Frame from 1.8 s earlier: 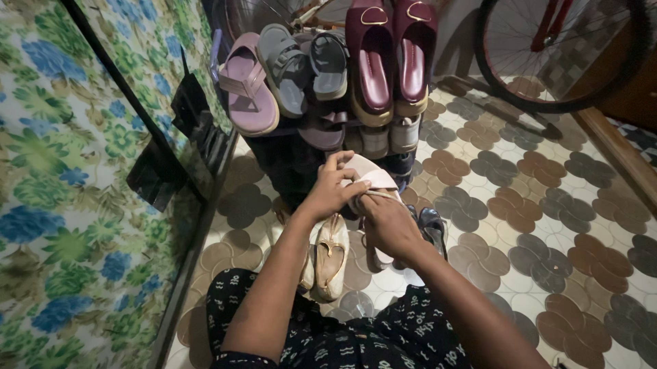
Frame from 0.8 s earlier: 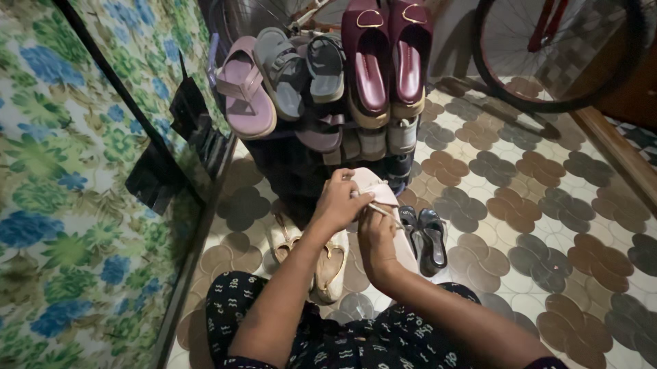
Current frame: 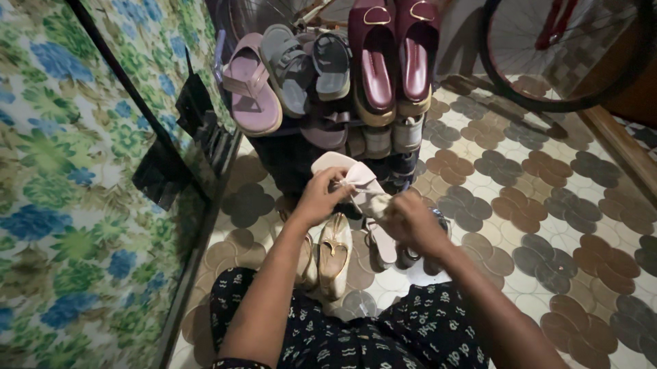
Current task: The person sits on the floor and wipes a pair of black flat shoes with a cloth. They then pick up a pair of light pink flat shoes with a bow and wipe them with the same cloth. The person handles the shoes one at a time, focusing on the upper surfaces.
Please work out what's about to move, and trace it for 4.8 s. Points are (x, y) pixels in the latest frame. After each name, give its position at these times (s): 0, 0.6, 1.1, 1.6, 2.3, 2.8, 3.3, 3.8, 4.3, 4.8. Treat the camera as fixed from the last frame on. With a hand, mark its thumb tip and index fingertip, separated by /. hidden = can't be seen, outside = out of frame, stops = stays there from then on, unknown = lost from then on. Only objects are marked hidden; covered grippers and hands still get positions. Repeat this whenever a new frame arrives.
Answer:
light pink sandal with bow: (361, 187) (380, 219) (380, 197) (395, 179) (412, 199) (406, 188) (409, 185) (393, 181) (379, 174) (382, 175)
small off-white cloth: (380, 206) (402, 179) (409, 175) (369, 193) (498, 210) (429, 190) (410, 172) (407, 171) (404, 169) (442, 161)
left hand: (353, 187)/(345, 178) (377, 200)/(376, 188) (366, 186)/(356, 196) (348, 172)/(378, 192) (370, 180)/(377, 181) (382, 179)/(393, 174) (376, 182)/(382, 169) (363, 178)/(369, 165) (350, 166)/(357, 157) (349, 171)/(354, 160)
right hand: (394, 221)/(393, 209) (401, 187)/(401, 183) (421, 176)/(421, 171) (376, 208)/(368, 194) (509, 209)/(510, 206) (437, 198)/(442, 188) (410, 184)/(412, 186) (383, 199)/(377, 192) (419, 179)/(413, 173) (439, 161)/(447, 152)

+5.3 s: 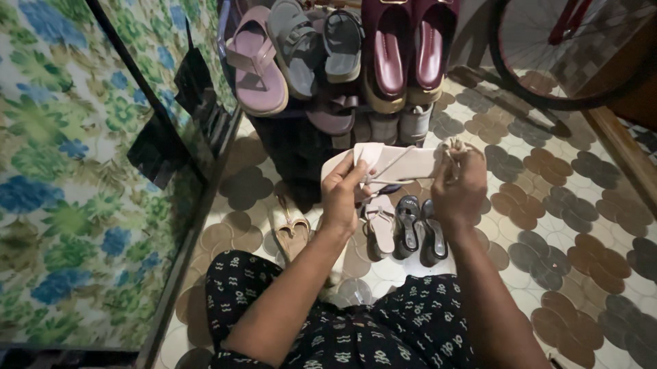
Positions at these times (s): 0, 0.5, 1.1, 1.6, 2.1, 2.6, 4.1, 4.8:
light pink sandal with bow: (394, 164) (392, 170) (391, 175) (384, 176) (385, 175) (387, 182) (376, 194) (382, 199)
small off-white cloth: (455, 152) (437, 148) (437, 143) (395, 167) (405, 165) hidden (408, 169) (409, 169)
left hand: (363, 163)/(366, 148) (369, 165)/(370, 150) (378, 194)/(377, 148) (385, 198)/(370, 136) (382, 191)/(371, 136) (375, 178)/(383, 127) (378, 189)/(369, 191) (384, 197)/(375, 194)
right hand: (448, 157)/(453, 157) (432, 158)/(438, 149) (442, 138)/(441, 130) (388, 196)/(384, 178) (405, 182)/(399, 170) (398, 194)/(397, 188) (415, 174)/(411, 160) (416, 177)/(415, 164)

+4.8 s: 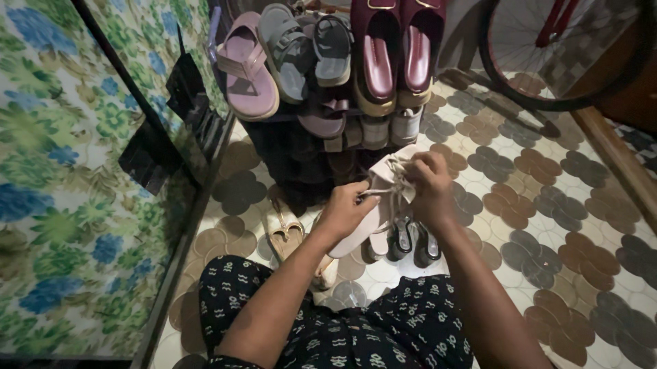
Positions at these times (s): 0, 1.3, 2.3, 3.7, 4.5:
light pink sandal with bow: (376, 200) (352, 190) (371, 195) (346, 163) (357, 174)
small off-white cloth: (402, 170) (378, 170) (416, 144) (402, 196) (403, 212)
left hand: (378, 199)/(369, 195) (369, 197)/(371, 193) (365, 191)/(373, 188) (342, 151)/(357, 149) (353, 166)/(386, 155)
right hand: (410, 178)/(408, 165) (392, 183)/(389, 168) (430, 168)/(425, 146) (404, 219)/(400, 196) (398, 223)/(403, 215)

